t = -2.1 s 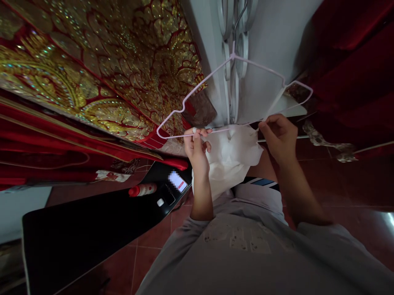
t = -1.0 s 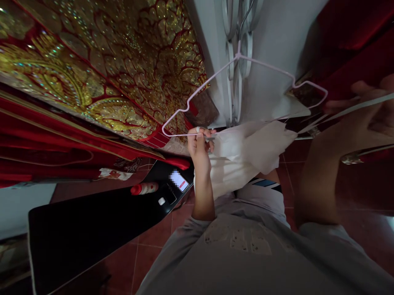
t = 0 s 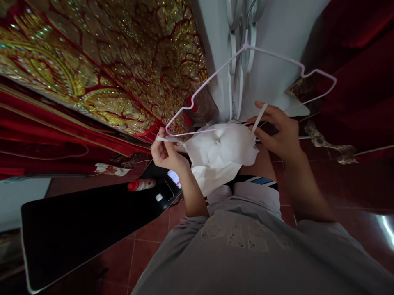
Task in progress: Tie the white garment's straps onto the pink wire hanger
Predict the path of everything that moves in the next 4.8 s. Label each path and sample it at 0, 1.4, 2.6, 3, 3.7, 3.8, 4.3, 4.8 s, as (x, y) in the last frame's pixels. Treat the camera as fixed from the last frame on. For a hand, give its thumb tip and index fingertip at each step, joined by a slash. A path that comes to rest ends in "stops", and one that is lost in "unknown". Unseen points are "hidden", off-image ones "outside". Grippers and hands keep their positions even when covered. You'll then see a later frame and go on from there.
white strappy garment: (219, 154) (227, 148) (222, 147) (225, 149) (240, 161) (245, 164) (240, 163) (230, 160)
left hand: (168, 138)/(162, 134) (181, 119)/(180, 124) (188, 123)/(182, 125) (188, 122)/(182, 125) (188, 121)/(184, 125) (188, 122)/(186, 127) (189, 123)/(186, 128) (188, 125)/(184, 129)
right hand: (250, 130)/(254, 105) (292, 118)/(318, 101) (227, 159)/(221, 162) (213, 181)/(211, 173) (268, 188)/(268, 191) (289, 195)/(290, 196) (284, 180)/(276, 171) (237, 127)/(231, 123)

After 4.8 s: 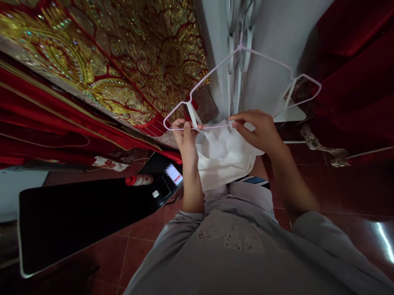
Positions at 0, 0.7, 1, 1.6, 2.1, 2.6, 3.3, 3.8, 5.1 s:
pink wire hanger: (242, 88) (246, 89) (249, 88) (247, 86) (247, 88) (250, 87) (246, 87) (247, 87) (238, 91)
white strappy garment: (225, 154) (232, 154) (229, 155) (232, 159) (228, 166) (231, 166) (230, 166) (231, 165) (234, 163)
left hand: (186, 119)/(183, 123) (186, 121)/(185, 125) (187, 122)/(186, 127) (188, 121)/(187, 125) (202, 129)/(194, 125) (215, 137)/(210, 131) (203, 132)/(208, 131) (199, 133)/(202, 131) (197, 122)/(201, 128)
right hand: (232, 123)/(228, 119) (216, 197)/(209, 181) (216, 195)/(214, 188) (254, 193)/(250, 192) (231, 127)/(226, 126) (228, 128)/(226, 128) (226, 128)/(223, 130) (227, 129)/(224, 130) (282, 109)/(288, 100)

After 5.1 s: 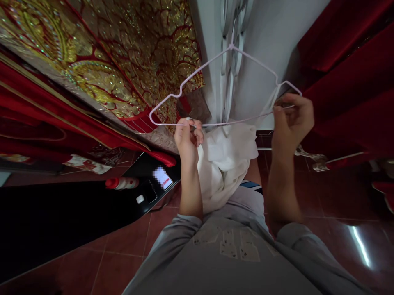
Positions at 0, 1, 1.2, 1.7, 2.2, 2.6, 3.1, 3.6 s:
pink wire hanger: (229, 90) (232, 90) (229, 92) (237, 89) (235, 90) (238, 88) (231, 92) (236, 90)
left hand: (189, 117)/(192, 126) (191, 118)/(194, 127) (193, 119)/(195, 125) (157, 135)/(157, 128) (180, 103)/(168, 100) (166, 112)/(176, 115) (172, 111)/(176, 121) (177, 114)/(181, 123)
right hand: (269, 111)/(275, 102) (279, 113)/(277, 104) (243, 119)/(243, 107) (251, 118)/(254, 104) (242, 124)/(247, 108) (244, 125)/(251, 104) (291, 96)/(294, 90) (244, 126)/(240, 120)

